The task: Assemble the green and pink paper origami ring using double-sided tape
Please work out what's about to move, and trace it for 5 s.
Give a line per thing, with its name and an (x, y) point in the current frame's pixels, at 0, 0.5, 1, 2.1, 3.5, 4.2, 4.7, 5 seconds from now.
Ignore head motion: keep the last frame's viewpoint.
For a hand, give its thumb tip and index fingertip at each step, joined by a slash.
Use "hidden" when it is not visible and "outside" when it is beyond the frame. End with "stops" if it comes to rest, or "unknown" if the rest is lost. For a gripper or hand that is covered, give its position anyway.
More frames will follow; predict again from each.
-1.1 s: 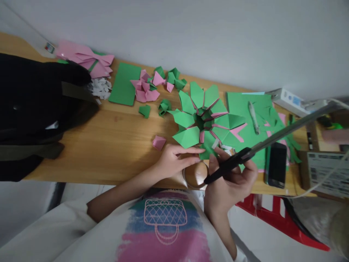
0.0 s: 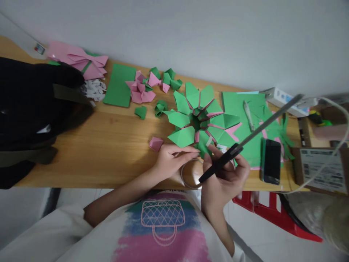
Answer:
black-handled scissors: (238, 148) (238, 145) (237, 148) (236, 143) (214, 136) (215, 134) (212, 134) (222, 139)
left hand: (199, 154)/(200, 153) (198, 151)/(199, 145) (197, 148)/(199, 146) (198, 150)/(193, 147) (205, 150)/(196, 156) (201, 148)/(198, 146) (204, 143)/(199, 147) (199, 140)/(196, 145)
right hand: (203, 157)/(229, 154) (203, 157)/(228, 153) (203, 158)/(229, 154) (201, 156)/(229, 153) (207, 155)/(221, 146) (206, 153)/(222, 144) (206, 153)/(219, 144) (209, 157)/(226, 149)

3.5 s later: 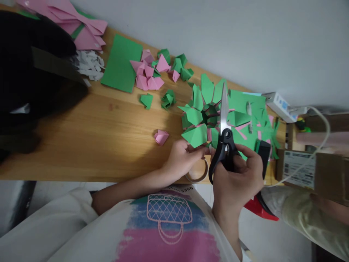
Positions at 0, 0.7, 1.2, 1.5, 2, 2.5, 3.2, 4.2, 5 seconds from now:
black-handled scissors: (226, 135) (226, 134) (223, 133) (233, 139) (243, 149) (242, 153) (245, 156) (286, 133) (253, 160)
green and pink origami ring: (212, 115) (211, 114) (210, 115) (210, 113) (213, 112) (214, 113) (210, 113) (217, 116) (213, 122)
left hand: (217, 149)/(205, 154) (214, 147)/(210, 144) (218, 143)/(210, 145) (211, 139)/(206, 143) (214, 139)/(206, 141) (219, 144)/(206, 142) (217, 150)/(204, 144) (222, 161)/(211, 154) (200, 166)/(201, 165)
right hand: (216, 154)/(232, 146) (216, 151)/(232, 144) (214, 151)/(229, 144) (218, 156)/(235, 149) (223, 160)/(241, 158) (227, 164)/(242, 161) (227, 164)/(241, 161) (266, 129)/(262, 134) (229, 164)/(238, 162)

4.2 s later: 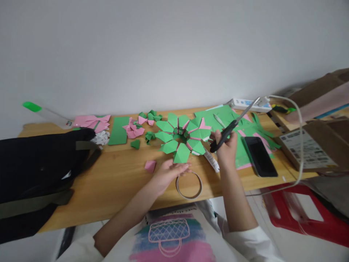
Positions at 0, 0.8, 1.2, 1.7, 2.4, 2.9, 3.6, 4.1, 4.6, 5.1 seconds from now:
black-handled scissors: (233, 125) (221, 156) (226, 176) (231, 188) (235, 171) (209, 155) (225, 169) (195, 170) (200, 167) (206, 153)
thin roll of double-sided tape: (189, 185) (189, 185) (187, 185) (187, 207) (173, 181) (172, 179) stops
left hand: (190, 164)/(187, 163) (186, 178)/(188, 177) (183, 197)/(182, 199) (180, 211)/(186, 208) (168, 192)/(175, 191) (183, 178)/(188, 176) (191, 161)/(191, 165) (191, 160)/(187, 162) unknown
right hand: (215, 129)/(224, 133) (202, 166)/(217, 163) (207, 188)/(219, 183) (201, 211)/(213, 194) (210, 184)/(222, 181) (192, 167)/(207, 164) (199, 175)/(217, 171) (200, 180)/(204, 167) (202, 177)/(206, 163) (195, 165)/(209, 159)

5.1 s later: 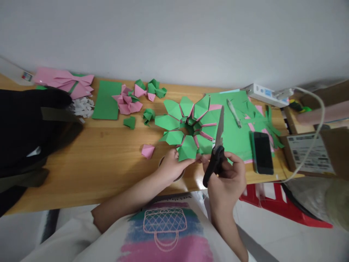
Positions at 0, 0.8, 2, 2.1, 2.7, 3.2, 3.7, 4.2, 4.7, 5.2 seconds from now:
black-handled scissors: (219, 148) (221, 145) (216, 143) (220, 143) (224, 138) (238, 163) (235, 195) (238, 197) (222, 189) (219, 186)
thin roll of double-sided tape: (171, 168) (171, 168) (171, 168) (171, 168) (171, 168) (172, 176) (178, 235) (174, 248) (185, 228) (177, 217)
left hand: (201, 158)/(197, 153) (202, 154)/(197, 151) (200, 151)/(197, 151) (201, 150)/(198, 154) (203, 146)/(198, 151) (166, 188)/(169, 190) (168, 215)/(172, 211) (164, 247)/(170, 250) (176, 216)/(159, 210) (170, 195)/(154, 198)
right hand: (203, 160)/(221, 155) (199, 160)/(220, 153) (199, 156)/(218, 150) (200, 157)/(219, 151) (202, 151)/(220, 146) (209, 173)/(223, 169) (196, 242)/(213, 192) (213, 246)/(212, 192) (185, 232)/(202, 190) (193, 229)/(198, 190)

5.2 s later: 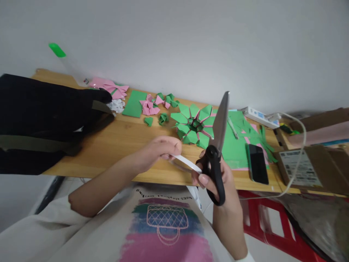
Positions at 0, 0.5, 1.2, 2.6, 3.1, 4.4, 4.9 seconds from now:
black-handled scissors: (215, 151) (215, 150) (204, 149) (196, 144) (231, 155) (222, 171) (264, 148)
thin roll of double-sided tape: (187, 164) (188, 167) (181, 162) (185, 154) (160, 168) (141, 156) (147, 155)
left hand: (183, 154)/(171, 157) (185, 163)/(184, 167) (194, 164)/(181, 156) (178, 154)/(189, 146) (172, 153)/(183, 139) (163, 153)/(171, 133) (169, 151)/(174, 129)
right hand: (196, 175)/(200, 159) (194, 171)/(199, 156) (185, 169)/(189, 158) (179, 163)/(188, 153) (224, 183)/(212, 166) (218, 187)/(203, 168) (267, 151)/(248, 148)

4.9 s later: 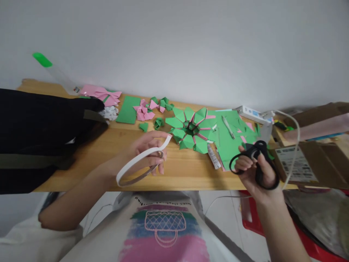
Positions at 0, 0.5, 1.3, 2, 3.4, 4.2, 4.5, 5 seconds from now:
black-handled scissors: (260, 150) (241, 141) (217, 177) (217, 185) (209, 154) (203, 156) (203, 159) (232, 155)
thin roll of double-sided tape: (141, 167) (143, 161) (148, 167) (153, 184) (119, 158) stops
short piece of white tape: hidden hidden hidden (186, 162) (192, 172) (191, 173) (192, 179) (206, 161)
left hand: (164, 161)/(168, 137) (165, 155)/(168, 133) (169, 162)/(176, 141) (172, 180)/(190, 161) (190, 176)/(197, 173) (191, 176)/(198, 174) (192, 168)/(194, 165) (201, 149)/(197, 151)
right hand: (263, 154)/(244, 150) (238, 161)/(224, 154) (244, 202)/(213, 187) (226, 214)/(218, 201) (196, 170)/(206, 159) (194, 175)/(206, 161) (195, 180)/(204, 166) (210, 161)/(218, 163)

